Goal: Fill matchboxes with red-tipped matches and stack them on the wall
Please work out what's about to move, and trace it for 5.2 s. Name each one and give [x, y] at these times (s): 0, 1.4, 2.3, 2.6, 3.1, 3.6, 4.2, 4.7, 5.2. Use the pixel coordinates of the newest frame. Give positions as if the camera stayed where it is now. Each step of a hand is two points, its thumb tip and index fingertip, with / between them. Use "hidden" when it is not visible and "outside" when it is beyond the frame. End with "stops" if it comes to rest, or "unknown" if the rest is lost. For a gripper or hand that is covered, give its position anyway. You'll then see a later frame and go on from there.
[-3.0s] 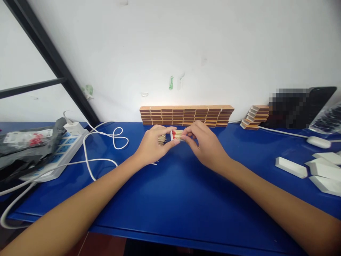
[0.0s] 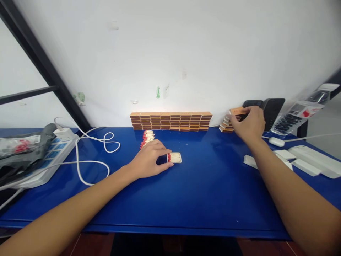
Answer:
white matchbox tray: [175, 157] [167, 148] hidden hidden hidden hidden hidden hidden hidden
orange matchbox sleeve: [238, 112] [176, 146] [200, 131] [215, 130] [213, 128] stops
white matchbox tray: [250, 161] [250, 161] [250, 161] [250, 161] [252, 162] [254, 162] [177, 142] [146, 133] [152, 138]
left hand: [173, 164]/[174, 154] [171, 158]/[171, 144] [170, 153]/[168, 142] [169, 152]/[168, 145] [167, 150]/[167, 145] [167, 151]/[167, 148] [169, 154]/[170, 135] [152, 134]/[153, 125] [156, 141]/[155, 131]
right hand: [233, 114]/[242, 109] [179, 154]/[178, 145] [202, 137]/[202, 129] [218, 134]/[221, 133] [216, 130]/[215, 128] [244, 159]/[244, 150] [181, 130]/[180, 136] [154, 146]/[157, 147] [154, 157]/[155, 159]

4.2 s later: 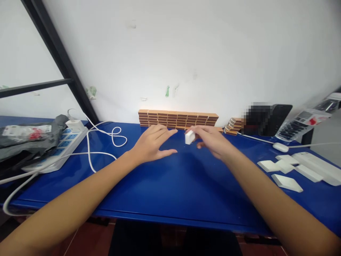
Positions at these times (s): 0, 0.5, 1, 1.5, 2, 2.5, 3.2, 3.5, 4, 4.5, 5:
white matchbox tray: [190, 137] [157, 127] [162, 133] [164, 135] [166, 137] [164, 140] [162, 134] [166, 138] [163, 137] [160, 133] [162, 133]
red-tipped match: hidden [153, 152] [154, 152] [155, 155] [169, 135] hidden hidden hidden hidden hidden hidden
pair of red-tipped matches: hidden [148, 158] [148, 158] [148, 158] [148, 158] [148, 158] [151, 162] [168, 135] hidden hidden hidden
left hand: [176, 150]/[178, 132] [160, 131]/[161, 122] [162, 138]/[162, 128] [163, 139]/[163, 131] [165, 144]/[164, 136] [166, 144]/[164, 139] [162, 139]/[159, 136] [166, 144]/[165, 136] [165, 142]/[164, 136] [161, 136]/[159, 132] [161, 136]/[160, 132]
right hand: [188, 128]/[186, 134] [160, 142]/[163, 144] [160, 152]/[160, 154] [160, 153]/[161, 156] [175, 134]/[175, 135] [171, 139]/[170, 140] [155, 158]/[157, 161] [173, 135]/[173, 137] [170, 139]/[170, 142] [158, 151]/[157, 152] [158, 151]/[158, 153]

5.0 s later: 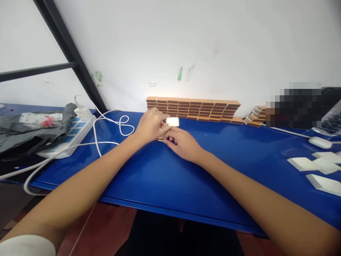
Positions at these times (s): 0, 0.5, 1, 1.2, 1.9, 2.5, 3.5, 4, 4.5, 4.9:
white matchbox tray: [173, 122] [173, 125] [176, 129] [174, 125] [172, 121] [171, 123] [170, 121] [171, 122] [176, 130] [174, 125]
red-tipped match: [161, 140] [173, 131] [176, 129] hidden hidden hidden hidden hidden hidden hidden
red-tipped match: hidden hidden hidden hidden hidden hidden hidden [168, 140] [176, 128] hidden
left hand: [170, 126]/[169, 122] [171, 131]/[169, 125] [177, 135]/[175, 128] [174, 130]/[172, 125] [171, 126]/[168, 122] [171, 128]/[169, 124] [170, 125]/[166, 123] [170, 127]/[166, 124] [177, 136]/[173, 131] [174, 132]/[170, 127]
right hand: [167, 141]/[166, 144] [179, 132]/[180, 134] [181, 130]/[182, 131] [177, 133]/[178, 134] [165, 144]/[164, 144] [170, 137]/[173, 139] [165, 142]/[164, 142] [173, 140]/[173, 140] [182, 129]/[181, 130] [180, 130]/[180, 131]

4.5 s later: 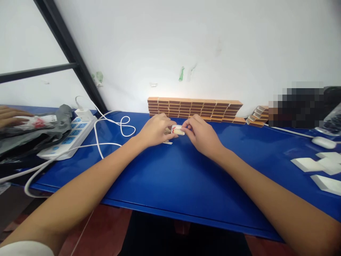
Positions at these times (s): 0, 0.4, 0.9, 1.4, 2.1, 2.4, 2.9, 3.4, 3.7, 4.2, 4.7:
white matchbox tray: [178, 130] [176, 125] [173, 124] [179, 130] [172, 122] [173, 124] [174, 127] [177, 129] [178, 133] [170, 121] [172, 124]
red-tipped match: [168, 143] [168, 143] [167, 145] [180, 129] hidden hidden hidden hidden hidden hidden hidden
red-tipped match: hidden hidden hidden hidden [162, 140] [162, 142] [173, 131] [177, 128] hidden hidden hidden
red-tipped match: hidden hidden hidden hidden hidden hidden hidden hidden hidden [164, 140] [173, 133]
left hand: [178, 136]/[175, 131] [175, 132]/[172, 127] [172, 129]/[169, 126] [178, 136]/[177, 130] [172, 126]/[168, 123] [171, 127]/[169, 125] [172, 131]/[170, 127] [178, 135]/[175, 130] [180, 138]/[176, 134] [170, 124]/[166, 122] [172, 130]/[169, 126]
right hand: [183, 129]/[183, 130] [182, 130]/[181, 131] [173, 143]/[173, 145] [183, 127]/[183, 129] [168, 141]/[167, 143] [168, 141]/[167, 144] [179, 131]/[179, 133] [182, 128]/[181, 130] [180, 131]/[180, 132] [171, 140]/[170, 140] [178, 133]/[179, 134]

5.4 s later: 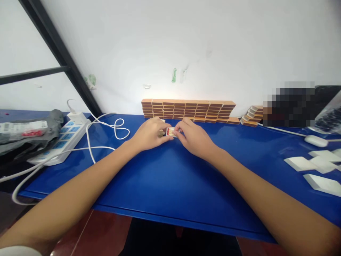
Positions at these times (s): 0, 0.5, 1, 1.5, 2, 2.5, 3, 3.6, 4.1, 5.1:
white matchbox tray: [172, 132] [165, 121] [166, 123] [166, 123] [171, 127] [165, 120] [166, 123] [174, 132] [165, 120] [165, 122]
red-tipped match: hidden hidden [159, 145] [157, 147] [172, 125] hidden hidden hidden hidden hidden
red-tipped match: hidden hidden hidden hidden hidden [159, 141] [165, 144] [174, 130] hidden hidden
left hand: [174, 138]/[172, 132] [164, 126]/[162, 122] [165, 128]/[161, 125] [166, 128]/[162, 125] [170, 134]/[170, 124] [165, 125]/[163, 121] [166, 127]/[162, 123] [172, 138]/[171, 131] [164, 125]/[162, 121] [164, 126]/[163, 123]
right hand: [175, 132]/[176, 133] [166, 140]/[166, 139] [167, 141]/[169, 144] [162, 144]/[163, 147] [177, 126]/[177, 128] [165, 139]/[166, 140] [171, 140]/[172, 142] [179, 130]/[178, 132] [165, 140]/[164, 140] [160, 141]/[162, 144]

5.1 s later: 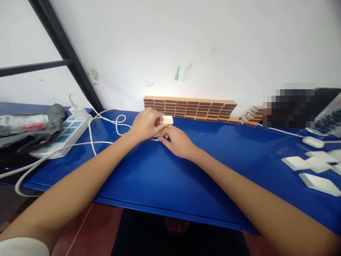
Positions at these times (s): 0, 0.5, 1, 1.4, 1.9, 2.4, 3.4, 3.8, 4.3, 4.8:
white matchbox tray: [167, 119] [167, 119] [167, 120] [173, 126] [165, 117] [166, 119] [171, 125] [171, 124] [168, 121] [170, 124]
red-tipped match: [155, 139] [160, 141] [163, 139] [174, 124] hidden hidden hidden hidden hidden hidden
red-tipped match: hidden hidden hidden hidden hidden [160, 144] [173, 125] [171, 124] hidden hidden
red-tipped match: hidden hidden hidden hidden hidden hidden [159, 141] [159, 141] [158, 142] [174, 126]
left hand: [166, 124]/[164, 121] [167, 124]/[165, 120] [166, 126]/[164, 122] [171, 132]/[171, 124] [165, 121]/[162, 118] [166, 123]/[164, 119] [171, 132]/[169, 126] [171, 132]/[169, 125] [167, 125]/[165, 121] [169, 130]/[167, 124]
right hand: [161, 138]/[163, 141] [168, 138]/[168, 141] [170, 137]/[171, 139] [179, 125]/[180, 127] [164, 137]/[163, 136] [166, 141]/[167, 144] [180, 125]/[180, 127] [177, 127]/[175, 127] [163, 141]/[163, 142] [179, 126]/[179, 128]

